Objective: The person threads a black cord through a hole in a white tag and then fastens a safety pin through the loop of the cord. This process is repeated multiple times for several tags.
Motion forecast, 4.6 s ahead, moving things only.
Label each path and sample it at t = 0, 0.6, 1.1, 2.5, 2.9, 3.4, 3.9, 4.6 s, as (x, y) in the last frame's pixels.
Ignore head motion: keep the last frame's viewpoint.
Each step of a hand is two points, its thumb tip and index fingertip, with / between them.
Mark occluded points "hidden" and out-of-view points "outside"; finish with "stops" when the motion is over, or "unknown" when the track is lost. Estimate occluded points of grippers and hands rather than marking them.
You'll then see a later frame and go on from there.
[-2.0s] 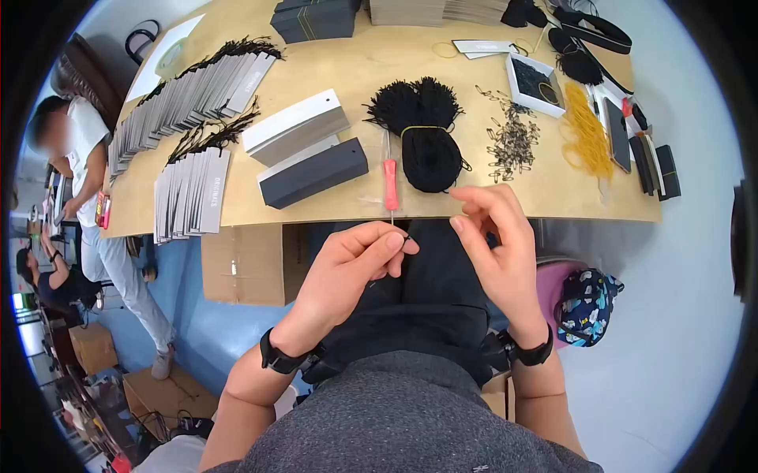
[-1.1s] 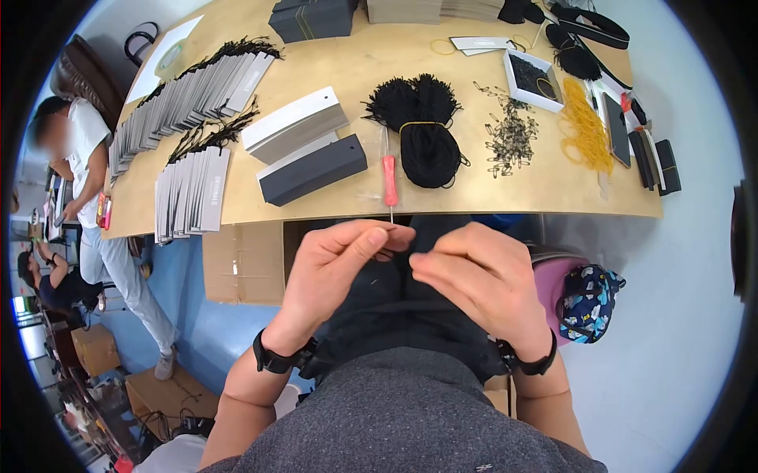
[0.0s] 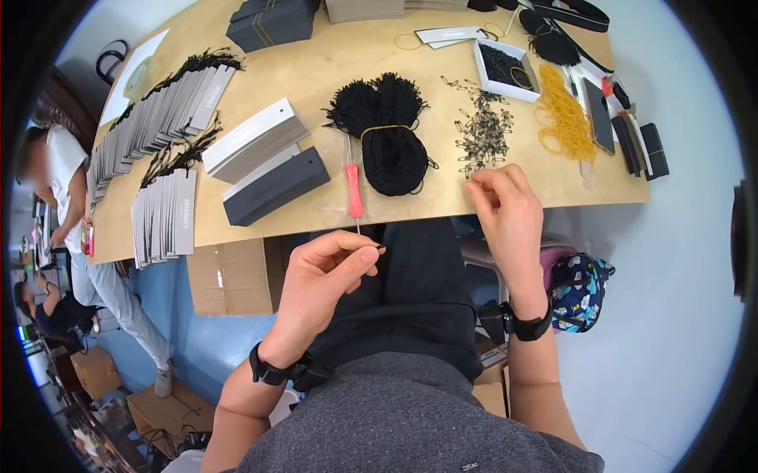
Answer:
black cord: (378, 247) (380, 238) (380, 243) (380, 261) (375, 267) (371, 280) (371, 265) (382, 261)
small safety pin: (467, 175) (457, 179) (394, 238) (380, 262) (382, 263) (372, 289) hidden hidden
left hand: (372, 251)/(377, 247) (371, 242)/(378, 237) (370, 248)/(377, 237) (371, 267)/(370, 257) (363, 264)/(372, 262) (362, 275)/(373, 273) (363, 267)/(365, 261) (367, 270)/(374, 256)
right hand: (472, 185)/(477, 182) (465, 184)/(466, 193) (404, 228)/(401, 253) (388, 273)/(395, 266) (394, 265)/(393, 253) (388, 288)/(383, 271) (388, 270)/(390, 254) (386, 267)/(394, 258)

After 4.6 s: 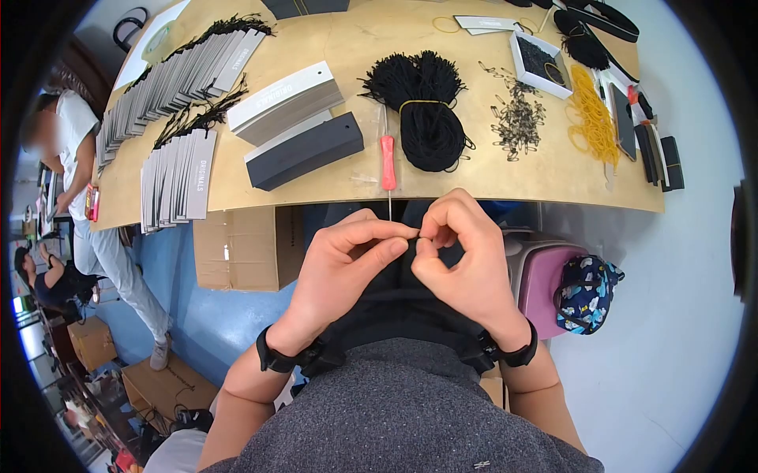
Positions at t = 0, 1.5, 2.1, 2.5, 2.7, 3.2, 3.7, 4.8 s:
white paper tag: (278, 93) (277, 85) (307, 141) (303, 138) (350, 225) (357, 235) (364, 231) (351, 264)
dark grey paper tag: (302, 145) (302, 145) (319, 151) (316, 153) (331, 181) (362, 236) hidden hidden
black cord: (417, 236) (396, 260) (398, 266) (399, 271) (406, 275) (401, 247) (400, 231) (382, 262)
left hand: (400, 245)/(408, 230) (290, 90)/(285, 68) (313, 149)/(307, 122) (310, 154)/(307, 119) (357, 239)/(362, 206) (369, 241)/(375, 215) (379, 240)/(383, 221) (371, 263)/(383, 248)
right hand: (421, 243)/(431, 233) (408, 262)/(411, 265) (410, 269)/(413, 271) (409, 276)/(412, 274) (414, 278)/(417, 277) (409, 259)/(413, 258) (416, 237)/(418, 235) (395, 277)/(397, 261)

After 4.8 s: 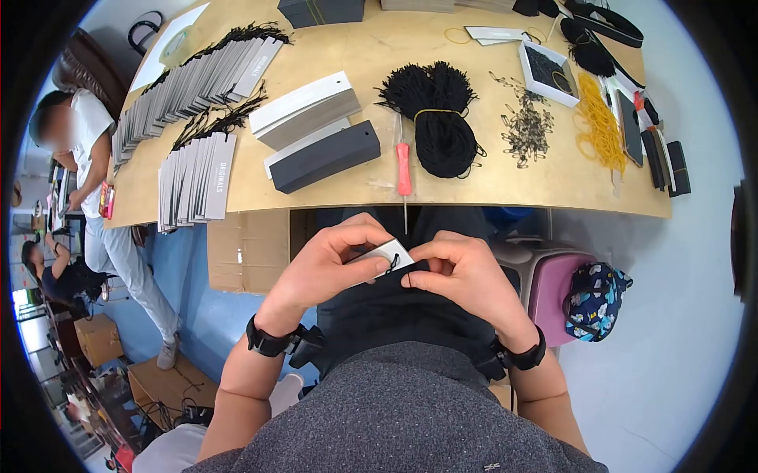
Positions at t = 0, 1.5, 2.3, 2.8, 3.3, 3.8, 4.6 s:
white paper tag: (367, 265) (207, 170) stops
black cord: (397, 264) (215, 123) hidden hidden hidden hidden hidden
black cord: hidden (450, 178) (417, 229) (412, 239) (432, 230) (426, 248) (430, 253)
left hand: (387, 264)/(398, 250) (194, 175)/(196, 137) (420, 202)/(440, 209) (405, 193)/(428, 192) (414, 216)/(436, 219) (423, 250)/(428, 252) (428, 254)/(431, 257)
right hand: (409, 279)/(411, 263) (454, 193)/(459, 181) (409, 305)/(405, 294) (405, 292)/(405, 286) (450, 231)/(452, 206) (435, 255)/(438, 246) (437, 251)/(435, 242)

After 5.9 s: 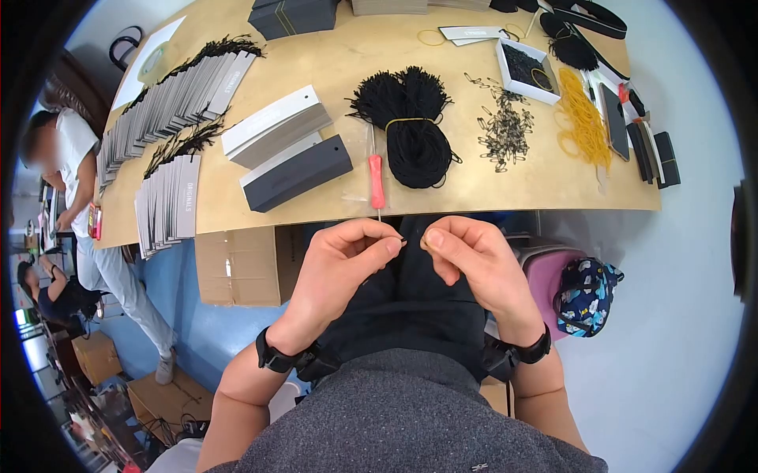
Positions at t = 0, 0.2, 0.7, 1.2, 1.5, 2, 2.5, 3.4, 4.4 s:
black cord: (403, 241) (401, 245) (401, 251) (402, 254) (395, 245) (399, 252) (399, 263) (395, 249) (369, 280)
small safety pin: (424, 241) (410, 243) (407, 250) (407, 254) (401, 243) (400, 254) (399, 266) hidden hidden
left hand: (394, 244)/(398, 238) (391, 244)/(397, 239) (387, 248)/(393, 245) (391, 252)/(398, 250) (373, 249)/(390, 241) (392, 253)/(395, 245) (388, 260)/(396, 262) (389, 257)/(393, 247) (358, 279)/(363, 266)
right hand: (432, 229)/(421, 245) (421, 231)/(409, 253) (412, 249)/(409, 255) (418, 259)/(421, 249) (414, 244)/(422, 241) (408, 263)/(414, 248) (412, 268)/(407, 250) (405, 256)/(414, 249) (376, 294)/(365, 277)

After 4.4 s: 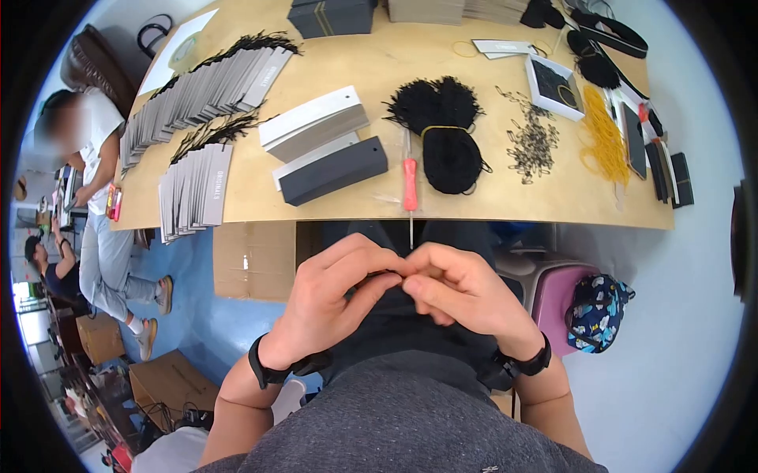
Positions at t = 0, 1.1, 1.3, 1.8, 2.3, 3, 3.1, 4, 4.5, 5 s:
white paper tag: (314, 153) (276, 178) (237, 187) (330, 171) (338, 163) (380, 254) (380, 251) (381, 275) (382, 283) (373, 283)
dark grey paper tag: (332, 167) (332, 167) (332, 167) (332, 167) (356, 170) hidden hidden (381, 277) hidden hidden
black cord: (402, 277) (405, 298) (402, 301) (414, 300) (416, 298) (422, 302) (419, 302) (415, 276) (411, 280) (400, 283)
left hand: (391, 275)/(398, 262) (264, 197)/(260, 159) (229, 212)/(227, 177) (315, 192)/(320, 153) (348, 170)/(345, 142) (389, 270)/(397, 237) (391, 266)/(395, 232) (391, 277)/(403, 267) (391, 289)/(408, 276) (389, 285)/(402, 270)
right hand: (407, 291)/(396, 275) (409, 301)/(409, 297) (408, 305)/(407, 299) (418, 305)/(420, 300) (420, 302)/(421, 297) (426, 308)/(428, 303) (424, 307)/(426, 302) (425, 274)/(420, 279) (425, 264)/(421, 266) (419, 294)/(418, 283)

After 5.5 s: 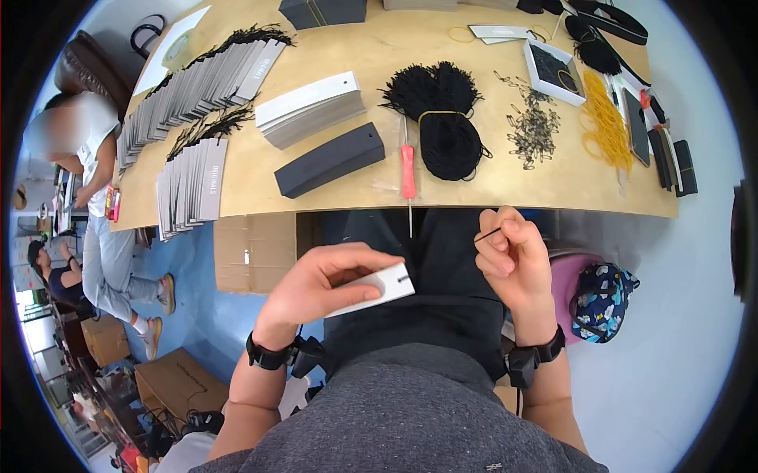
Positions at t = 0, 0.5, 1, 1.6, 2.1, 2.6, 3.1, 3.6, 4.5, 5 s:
white paper tag: (366, 292) (187, 137) (214, 177) stops
black cord: (456, 251) (185, 78) hidden hidden hidden hidden hidden hidden hidden hidden
black cord: hidden hidden hidden (450, 166) (427, 227) (421, 243) (411, 245) (438, 252) (439, 238) (433, 224)
left hand: (379, 294)/(399, 261) (182, 133)/(177, 102) (265, 132)/(263, 84) (342, 213)/(354, 186) (425, 195)/(446, 200) (411, 244)/(432, 254) (387, 222)/(405, 216) (435, 260)/(439, 263) (434, 244)/(439, 240) (424, 224)/(431, 224)
right hand: (508, 223)/(501, 236) (441, 287)/(414, 272) (432, 276)/(412, 261) (451, 170)/(459, 164) (415, 305)/(412, 298) (482, 206)/(451, 192) (448, 294)/(450, 284) (447, 252)/(451, 233) (540, 179)/(543, 171) (526, 180)/(532, 179)

